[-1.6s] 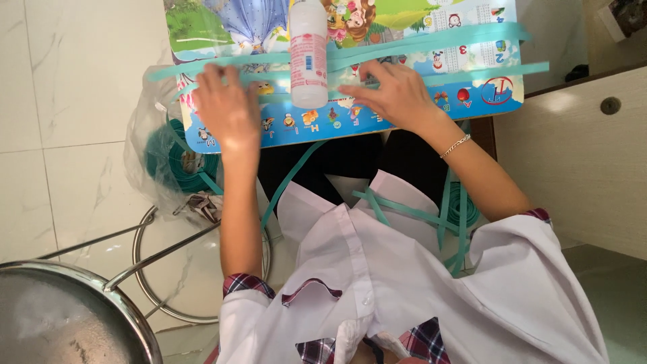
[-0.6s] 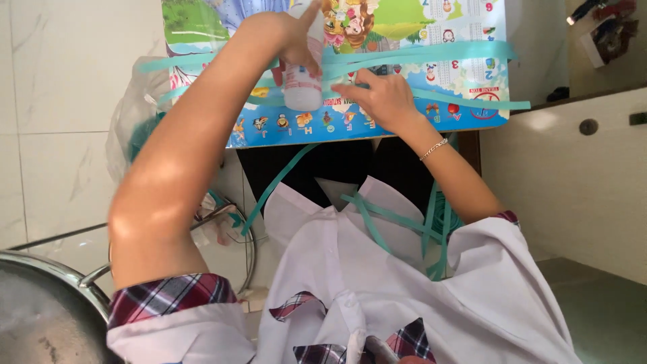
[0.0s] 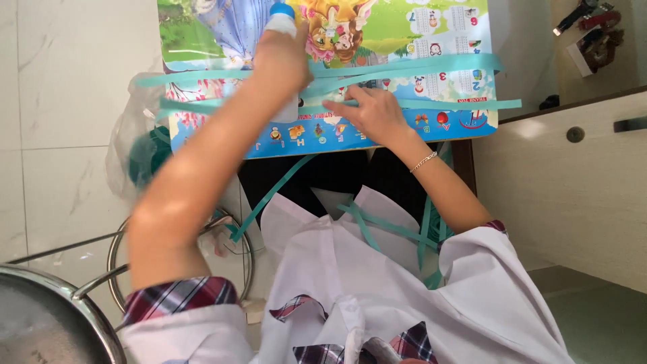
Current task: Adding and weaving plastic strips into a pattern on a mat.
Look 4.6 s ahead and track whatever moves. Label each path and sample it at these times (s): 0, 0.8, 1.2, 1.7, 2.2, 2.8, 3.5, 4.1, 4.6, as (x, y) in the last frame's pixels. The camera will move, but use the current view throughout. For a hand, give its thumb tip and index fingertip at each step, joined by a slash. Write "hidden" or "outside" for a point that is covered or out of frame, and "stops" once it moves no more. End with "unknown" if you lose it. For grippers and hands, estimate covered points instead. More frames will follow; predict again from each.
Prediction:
white plastic bottle with blue cap: (281, 59) (280, 57) (286, 60) (291, 60) (300, 58) stops
teal plastic strip: (339, 104) (328, 92) (333, 84) (328, 81) (333, 82) (329, 83) (331, 83) (335, 80) (339, 81)
left hand: (307, 75)/(304, 19) (312, 69)/(294, 14) (266, 77)/(259, 42) (286, 94)/(284, 71) (287, 86)/(288, 81) (291, 87)/(291, 68) (285, 87)/(293, 77) (286, 79)/(292, 80) (299, 72)/(288, 54)
right hand: (346, 100)/(323, 101) (327, 91)/(322, 86) (330, 84)/(324, 82) (326, 85)/(320, 80) (333, 89)/(326, 82) (351, 93)/(340, 75) (341, 91)/(337, 71) (340, 88)/(328, 83) (344, 88)/(339, 87)

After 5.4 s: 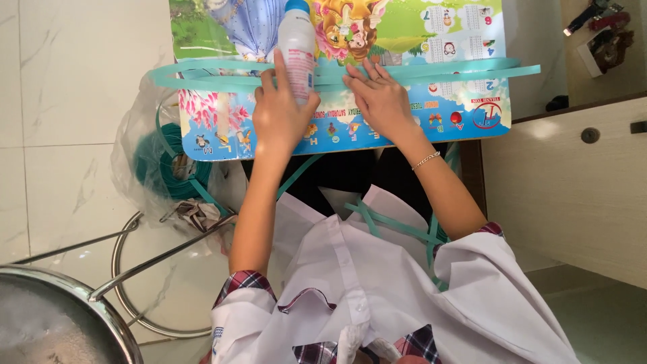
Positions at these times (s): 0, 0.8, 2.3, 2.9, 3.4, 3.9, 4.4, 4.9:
left hand: (314, 92)/(277, 50) (354, 115)/(334, 81) (355, 108)/(336, 77) (357, 106)/(338, 75) (362, 106)/(346, 72) (352, 100)/(343, 72) stops
right hand: (356, 91)/(344, 79) (354, 88)/(346, 77) (357, 92)/(347, 74) (365, 85)/(346, 80) (367, 86)/(351, 81) (368, 86)/(352, 77) (353, 101)/(355, 68) (430, 91)/(427, 63)

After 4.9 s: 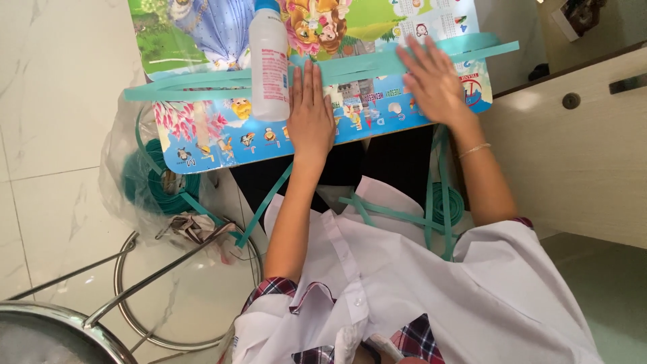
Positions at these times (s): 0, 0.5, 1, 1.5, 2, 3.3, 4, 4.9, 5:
white plastic bottle with blue cap: (269, 61) (269, 61) (269, 61) (269, 61) (281, 58) (280, 58) (285, 62) stops
left hand: (327, 93)/(315, 65) (328, 93)/(314, 65) (328, 92)/(315, 65) (323, 112)/(315, 79) (306, 89)/(261, 66) (305, 92)/(261, 70) (424, 244)/(437, 180) (439, 218)/(456, 200) (419, 203)/(422, 184)
right hand: (403, 73)/(398, 45) (400, 67)/(408, 39) (329, 90)/(320, 64) (327, 93)/(318, 64) (322, 94)/(319, 64) (468, 139)/(444, 158) (450, 218)/(438, 210) (422, 199)/(426, 214) (452, 174)/(445, 192)

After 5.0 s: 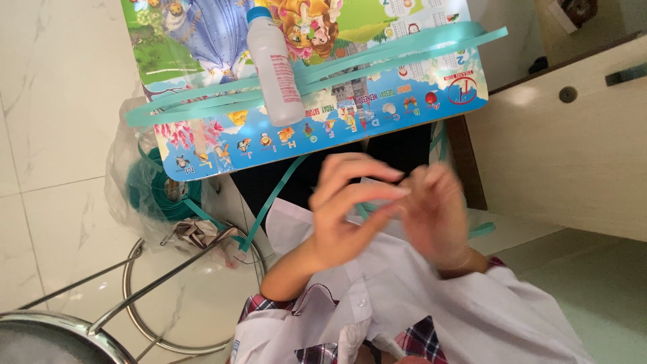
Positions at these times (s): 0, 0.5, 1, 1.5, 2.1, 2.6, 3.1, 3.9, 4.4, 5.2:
teal plastic strip: hidden (431, 200) (440, 194) (401, 181) (332, 189) (312, 195) (360, 183) (353, 203) (421, 237) (384, 182)
left hand: (400, 212)/(402, 193) (363, 207)/(355, 212) (384, 208)/(391, 182) (310, 184)/(308, 187) (106, 214)/(110, 226) (48, 220)/(54, 231) (238, 211)/(231, 208) (353, 206)/(351, 198) (423, 244)/(423, 233) (220, 225)/(214, 206)
right hand: (441, 179)/(435, 197) (428, 178)/(436, 184) (467, 199)/(458, 204) (484, 187)/(475, 179) (538, 172)/(541, 176) (492, 167)/(490, 157) (447, 211)/(460, 213) (451, 193)/(450, 161) (468, 257)/(447, 249) (535, 171)/(520, 164)

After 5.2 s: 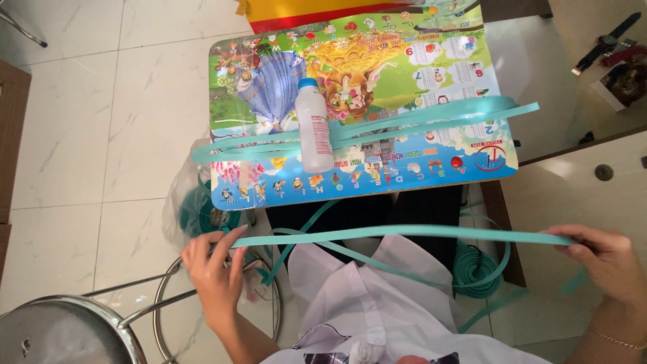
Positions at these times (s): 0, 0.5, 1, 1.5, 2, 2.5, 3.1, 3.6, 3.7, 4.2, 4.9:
teal plastic strip: (394, 231) (376, 218) (368, 177) (346, 172) (342, 167) (344, 162) (346, 160) (343, 154) stops
left hand: (242, 244)/(241, 228) (217, 213)/(210, 218) (217, 178)/(210, 182) (297, 179)/(290, 182) (300, 173)/(289, 175) (298, 169)/(289, 172) (325, 153)/(301, 119) (324, 154)/(299, 120) (323, 154)/(299, 120) (325, 153)/(300, 121) (329, 154)/(304, 120)
right hand: (562, 243)/(547, 234) (512, 230)/(518, 231) (506, 161)/(523, 167) (494, 157)/(502, 156) (419, 161)/(414, 150) (346, 186)/(341, 167) (335, 184)/(332, 166) (332, 173)/(332, 158) (332, 169)/(331, 155) (324, 183)/(332, 158) (338, 157)/(335, 131)

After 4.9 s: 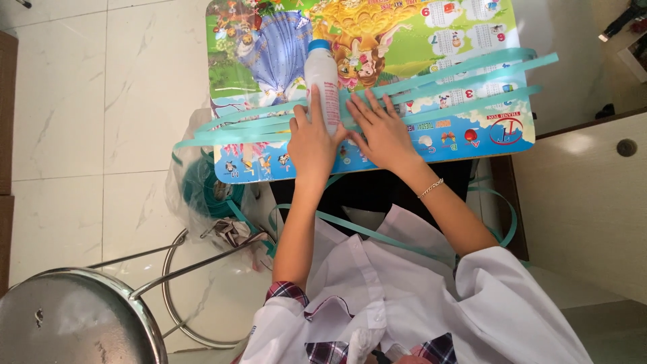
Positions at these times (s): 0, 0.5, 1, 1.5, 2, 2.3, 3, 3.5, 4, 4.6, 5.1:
left hand: (338, 126)/(312, 90) (337, 130)/(308, 99) (318, 152)/(301, 137) (322, 150)/(306, 133) (320, 147)/(306, 129) (311, 144)/(310, 126) (312, 151)/(309, 131) (306, 121)/(305, 96) (313, 118)/(312, 94) (315, 122)/(315, 97) (315, 122)/(315, 100)
right hand: (348, 130)/(345, 102) (345, 124)/(340, 101) (348, 121)/(335, 104) (343, 126)/(336, 106) (346, 121)/(336, 108) (346, 118)/(337, 108) (346, 119)/(337, 108) (347, 121)/(338, 104) (365, 115)/(358, 100) (367, 124)/(364, 112) (354, 128)/(354, 106)

